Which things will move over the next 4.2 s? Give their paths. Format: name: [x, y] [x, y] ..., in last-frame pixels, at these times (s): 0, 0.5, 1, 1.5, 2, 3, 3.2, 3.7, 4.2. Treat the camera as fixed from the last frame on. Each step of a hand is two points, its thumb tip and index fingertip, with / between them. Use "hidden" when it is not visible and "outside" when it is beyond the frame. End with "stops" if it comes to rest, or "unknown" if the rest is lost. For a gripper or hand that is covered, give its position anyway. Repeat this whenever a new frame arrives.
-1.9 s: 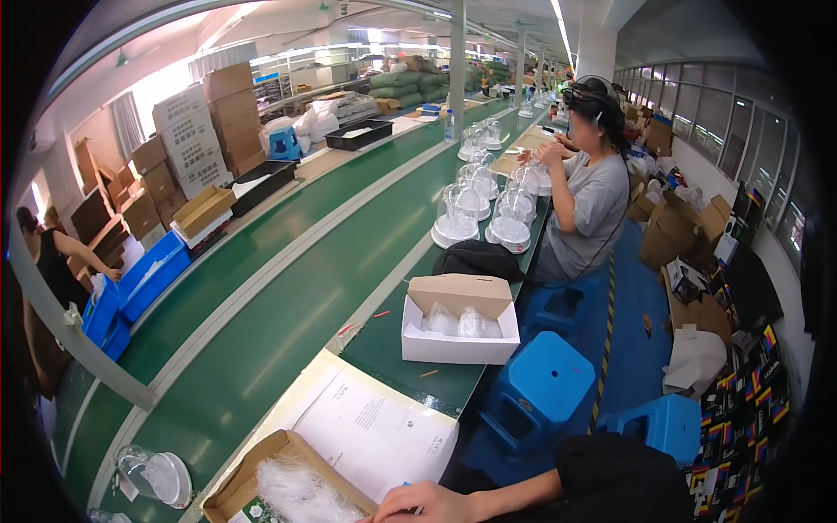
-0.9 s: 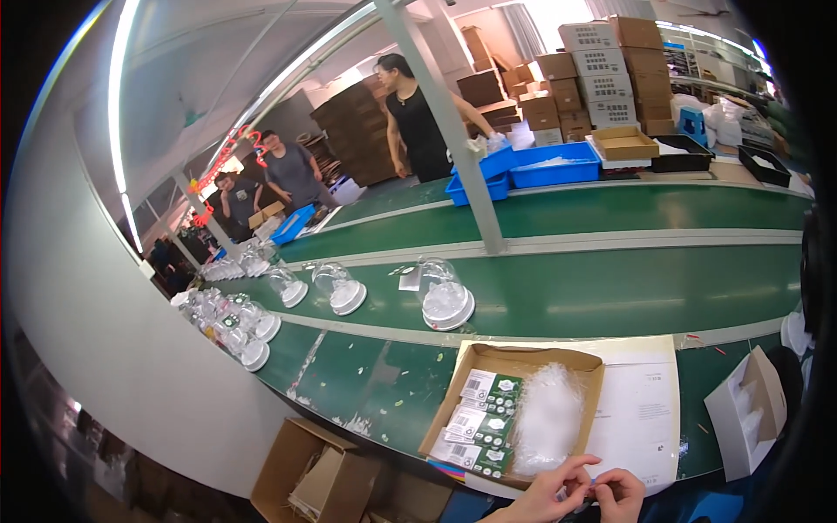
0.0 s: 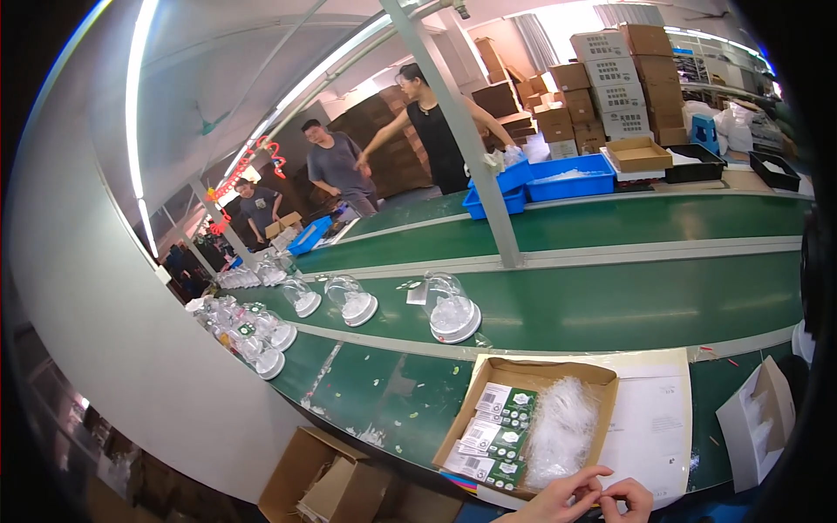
green and white hang tag with plastic string: [592, 515] [600, 514] [642, 423] [638, 409] [640, 416] [635, 421] [638, 414] stops
left hand: [599, 494]/[610, 470] [607, 488]/[618, 468] outside [557, 453]/[620, 407] [617, 412]/[621, 383] stops
right hand: [604, 498]/[605, 493] [613, 491]/[613, 486] [662, 386]/[660, 392] [652, 382]/[651, 383] stops

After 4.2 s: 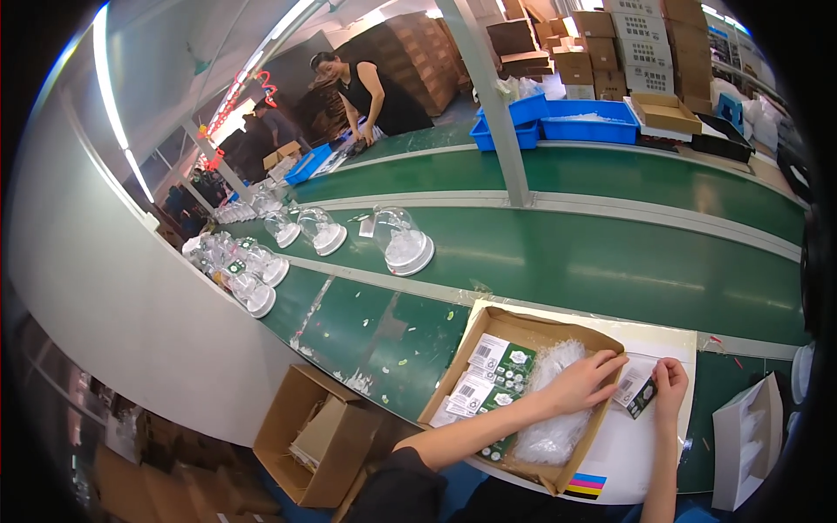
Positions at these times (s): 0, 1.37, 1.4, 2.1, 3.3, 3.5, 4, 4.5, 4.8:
left hand: [614, 387]/[625, 355] [612, 386]/[623, 356] [612, 386]/[623, 356] [609, 384]/[619, 354] [598, 380]/[612, 357] stops
right hand: [660, 362]/[658, 364] [659, 360]/[655, 361] [658, 360]/[655, 361] [656, 357]/[652, 358] [646, 358]/[642, 356] stops

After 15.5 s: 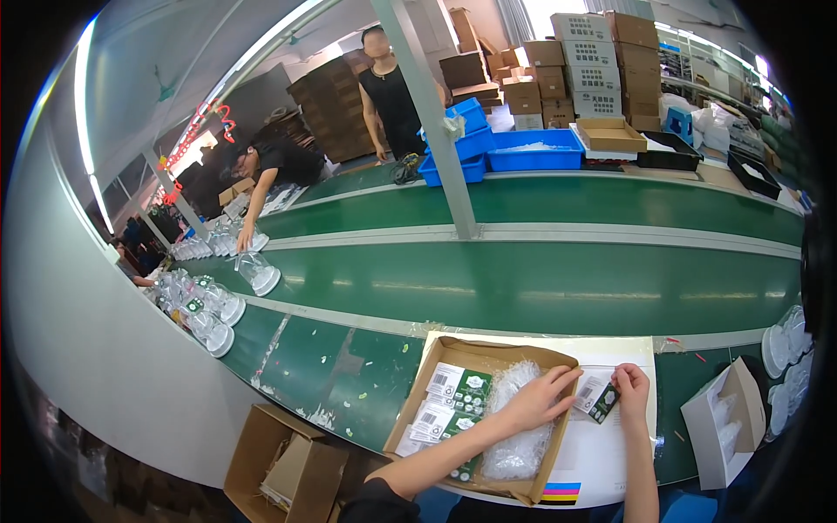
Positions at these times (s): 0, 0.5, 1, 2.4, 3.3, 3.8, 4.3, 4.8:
green and white hang tag with plastic string: [596, 397] [600, 375] [597, 274] [608, 385] stops
right hand: [619, 370]/[615, 371] [625, 339]/[620, 339] [605, 238]/[608, 238] [635, 357]/[632, 359] stops

